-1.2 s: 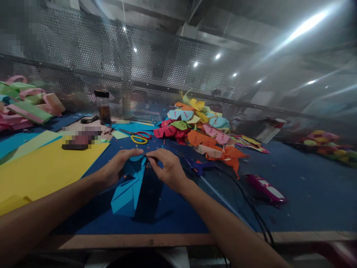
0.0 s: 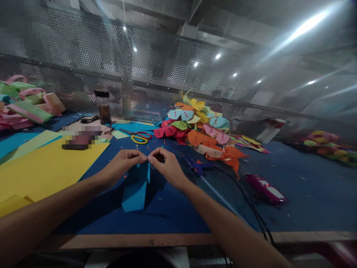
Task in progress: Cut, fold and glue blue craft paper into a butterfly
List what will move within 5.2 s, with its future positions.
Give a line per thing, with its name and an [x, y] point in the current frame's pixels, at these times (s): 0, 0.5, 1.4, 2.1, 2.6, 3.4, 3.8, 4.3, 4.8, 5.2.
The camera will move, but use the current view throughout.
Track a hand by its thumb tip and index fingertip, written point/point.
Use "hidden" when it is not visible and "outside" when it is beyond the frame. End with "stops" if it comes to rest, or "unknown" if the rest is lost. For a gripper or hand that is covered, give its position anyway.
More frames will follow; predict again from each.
blue paper butterfly: [137, 183] [137, 183] [137, 183] [139, 182] [139, 183] [138, 186] [138, 187] [139, 184] [139, 179] [138, 175]
left hand: [152, 159]/[145, 164] [150, 159]/[145, 165] [149, 159]/[144, 165] [150, 155]/[138, 165] [150, 154]/[136, 164] [153, 160]/[143, 164] [151, 159]/[145, 164] [152, 159]/[141, 165] [149, 158]/[142, 163] [147, 154]/[139, 160]
right hand: [148, 157]/[150, 159] [148, 156]/[151, 159] [148, 156]/[153, 161] [148, 155]/[151, 161] [148, 155]/[153, 164] [149, 155]/[153, 164] [149, 156]/[153, 164] [147, 154]/[154, 164] [145, 157]/[151, 166] [144, 158]/[149, 167]

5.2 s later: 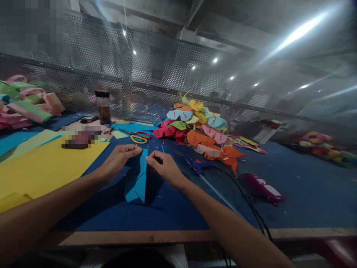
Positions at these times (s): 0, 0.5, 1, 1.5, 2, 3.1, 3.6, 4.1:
blue paper butterfly: [138, 173] [139, 170] [140, 167] [141, 165] [143, 162] [138, 153] [140, 154] [141, 154]
left hand: [148, 152]/[139, 158] [145, 150]/[136, 155] [145, 149]/[137, 154] [142, 145]/[137, 151] [143, 145]/[137, 151] [135, 137]/[130, 141] [137, 138]/[131, 142] [138, 140]/[132, 143]
right hand: [144, 157]/[149, 166] [143, 160]/[148, 168] [144, 159]/[148, 167] [144, 160]/[148, 167] [146, 157]/[150, 164] [146, 154]/[148, 159] [149, 153]/[152, 160] [149, 153]/[154, 160]

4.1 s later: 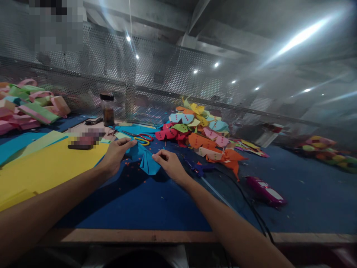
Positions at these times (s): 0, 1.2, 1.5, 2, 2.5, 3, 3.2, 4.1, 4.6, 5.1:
blue paper butterfly: [143, 156] [143, 156] [143, 156] [144, 154] [142, 154] [143, 155] [144, 156] [145, 143] stops
left hand: [141, 142]/[135, 144] [138, 141]/[134, 143] [138, 142]/[133, 143] [139, 140]/[134, 143] [137, 137]/[134, 142] [139, 138]/[143, 145] [143, 145]/[146, 147] [143, 154]/[141, 145] [144, 154]/[140, 146] [141, 144]/[136, 143]
right hand: [152, 155]/[156, 161] [152, 155]/[156, 161] [153, 155]/[156, 161] [153, 154]/[156, 161] [154, 153]/[155, 157] [157, 151]/[155, 152] [158, 151]/[155, 152] [156, 150]/[156, 149] [147, 160]/[148, 162] [155, 158]/[156, 159]

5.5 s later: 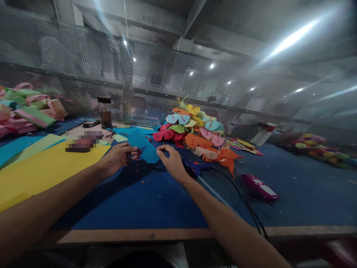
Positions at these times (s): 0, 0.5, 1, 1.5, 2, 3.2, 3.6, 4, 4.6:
blue paper butterfly: [143, 146] [145, 152] [145, 154] [147, 152] [148, 150] [145, 151] [147, 151] [142, 152] [137, 150]
dark blue hot glue gun: [195, 167] [195, 167] [195, 167] [195, 167] [195, 167] [215, 148] [198, 141] [171, 140] [170, 150]
left hand: [140, 149]/[129, 149] [134, 143]/[134, 138] [137, 144]/[136, 144] [139, 145]/[134, 147] [139, 144]/[134, 145] [137, 144]/[132, 145] [138, 143]/[133, 146] [132, 143]/[127, 147] [129, 143]/[124, 145]
right hand: [158, 150]/[156, 152] [160, 152]/[160, 155] [159, 151]/[159, 155] [166, 144]/[163, 144] [202, 157]/[197, 156] [208, 158]/[207, 154] [188, 147]/[192, 152] [163, 148]/[162, 147] [158, 161]/[161, 160]

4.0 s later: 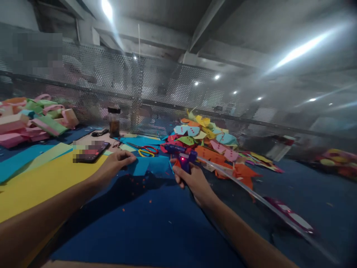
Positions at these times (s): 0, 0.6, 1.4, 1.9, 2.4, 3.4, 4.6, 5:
dark blue hot glue gun: [182, 156] [180, 166] [175, 172] stops
right hand: [172, 164]/[171, 162] [166, 178]/[169, 176] [165, 181]/[173, 184] [165, 182]/[175, 187] [165, 182]/[175, 187] [166, 182]/[176, 185] [168, 180]/[174, 185] [169, 180]/[176, 185]

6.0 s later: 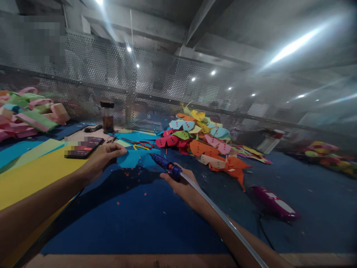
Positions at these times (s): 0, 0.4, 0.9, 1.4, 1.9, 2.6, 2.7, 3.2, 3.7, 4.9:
blue paper butterfly: [138, 159] [138, 159] [137, 158] [133, 146] [132, 146] [133, 147] [132, 147] [133, 147] [135, 154] [136, 158]
dark blue hot glue gun: [168, 167] [168, 167] [169, 165] [172, 162] [162, 176] [159, 176] [159, 176] [163, 173] [170, 164] [169, 165]
left hand: [130, 152]/[124, 153] [130, 153]/[124, 153] [130, 152]/[124, 152] [123, 144]/[117, 146] [122, 144]/[117, 144] [124, 145]/[118, 145] [124, 145]/[118, 145] [124, 145]/[118, 147] [127, 149]/[121, 149] [129, 152]/[122, 152]
right hand: [162, 175]/[172, 180] [162, 174]/[172, 179] [161, 174]/[170, 180] [160, 173]/[161, 172] [155, 192]/[161, 192] [154, 193]/[162, 194] [154, 193]/[161, 193] [154, 190]/[159, 188] [159, 175]/[163, 176] [161, 175]/[165, 175]

